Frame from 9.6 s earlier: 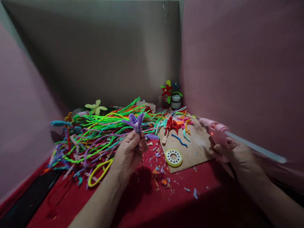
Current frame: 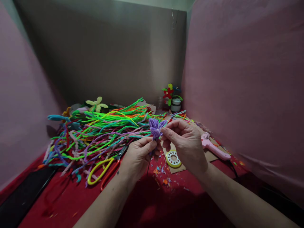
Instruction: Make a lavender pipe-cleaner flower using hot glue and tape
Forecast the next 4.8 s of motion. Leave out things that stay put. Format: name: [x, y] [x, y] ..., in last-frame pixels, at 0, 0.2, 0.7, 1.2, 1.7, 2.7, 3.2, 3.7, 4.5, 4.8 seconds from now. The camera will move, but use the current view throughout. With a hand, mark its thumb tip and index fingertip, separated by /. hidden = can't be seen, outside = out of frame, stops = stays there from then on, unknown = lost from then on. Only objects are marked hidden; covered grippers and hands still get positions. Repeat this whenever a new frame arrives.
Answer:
lavender pipe-cleaner flower: [156, 128] [155, 128] [157, 129] [162, 133] [161, 135] [162, 137] [162, 131] [159, 132] [162, 132] [158, 133]
left hand: [158, 142]/[159, 145] [159, 143]/[159, 144] [160, 143]/[163, 149] [163, 145]/[165, 149] [164, 149]/[162, 154] [164, 154]/[165, 157] [161, 144]/[159, 137] [170, 147]/[166, 143] [168, 145]/[164, 150] [168, 146]/[165, 141]
right hand: [161, 129]/[166, 132] [160, 129]/[165, 132] [164, 131]/[167, 128] [161, 144]/[158, 146] [162, 145]/[160, 147] [163, 148]/[161, 149] [164, 141]/[160, 141] [165, 146]/[164, 157] [174, 146]/[165, 155] [170, 145]/[162, 145]

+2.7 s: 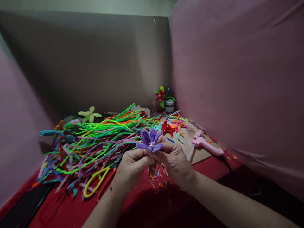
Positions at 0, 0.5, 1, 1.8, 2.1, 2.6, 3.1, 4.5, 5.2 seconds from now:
lavender pipe-cleaner flower: [151, 142] [150, 137] [146, 138] [147, 138] [144, 140] [144, 138] [148, 138] [131, 130] [130, 131]
left hand: [154, 159]/[156, 162] [150, 150]/[148, 142] [157, 152]/[154, 148] [155, 150]/[152, 155] [155, 152]/[153, 146] [157, 152]/[152, 155] [163, 152]/[157, 150] [135, 137]/[135, 136] [136, 137]/[135, 136]
right hand: [151, 153]/[150, 154] [152, 147]/[148, 146] [153, 151]/[153, 162] [157, 151]/[151, 161] [155, 151]/[148, 151] [157, 153]/[158, 149] [160, 152]/[160, 151] [153, 146]/[148, 126] [154, 145]/[144, 129]

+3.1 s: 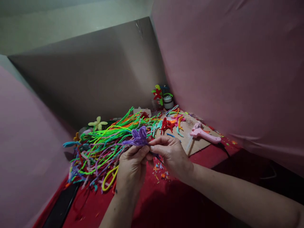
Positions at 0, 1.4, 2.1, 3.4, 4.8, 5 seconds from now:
lavender pipe-cleaner flower: [138, 138] [130, 132] [128, 133] [131, 135] [144, 135] [145, 134]
left hand: [152, 148]/[149, 147] [134, 138]/[134, 136] [135, 137]/[134, 137] [138, 139]/[138, 140] [150, 143]/[151, 142] [148, 142]/[149, 144]
right hand: [149, 148]/[150, 147] [150, 144]/[143, 127] [151, 142]/[140, 130] [149, 140]/[144, 143] [148, 141]/[150, 144] [148, 140]/[147, 141]

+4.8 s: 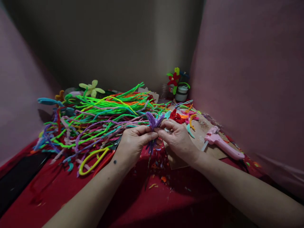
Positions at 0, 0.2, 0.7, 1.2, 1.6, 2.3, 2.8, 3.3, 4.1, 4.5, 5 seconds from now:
lavender pipe-cleaner flower: [154, 122] [156, 120] [153, 119] [155, 120] [158, 125] [162, 119] stops
left hand: [161, 135]/[162, 134] [159, 131]/[159, 134] [153, 127]/[154, 133] [154, 129]/[152, 137] [157, 137]/[156, 141] [158, 136]/[154, 123] [154, 132]/[156, 128] [157, 131]/[155, 130] [159, 133]/[158, 135] [158, 131]/[153, 134] [155, 136]/[157, 136]
right hand: [157, 131]/[158, 135] [157, 129]/[155, 130] [156, 130]/[153, 131] [155, 131]/[152, 129] [156, 138]/[154, 137] [158, 128]/[156, 124] [158, 128]/[155, 125] [158, 130]/[160, 131] [159, 128]/[160, 128] [158, 130]/[156, 126] [158, 129]/[156, 126]

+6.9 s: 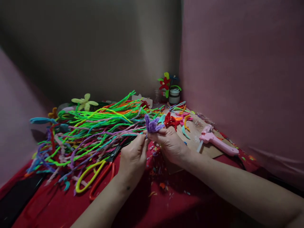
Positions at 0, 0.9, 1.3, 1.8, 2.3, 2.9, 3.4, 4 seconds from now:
lavender pipe-cleaner flower: [153, 125] [151, 122] [149, 123] [150, 123] [154, 125] [155, 125] [155, 130] [157, 131]
left hand: [148, 141]/[150, 146] [153, 140]/[151, 146] [147, 138]/[147, 149] [150, 137]/[152, 145] [153, 140]/[151, 152] [154, 142]/[156, 152] [149, 140]/[156, 134] [148, 124]/[147, 117]
right hand: [149, 136]/[146, 134] [151, 134]/[147, 134] [147, 141]/[143, 134] [150, 135]/[147, 135] [151, 135]/[145, 134] [151, 136]/[143, 135] [150, 141]/[142, 145] [155, 137]/[146, 144]

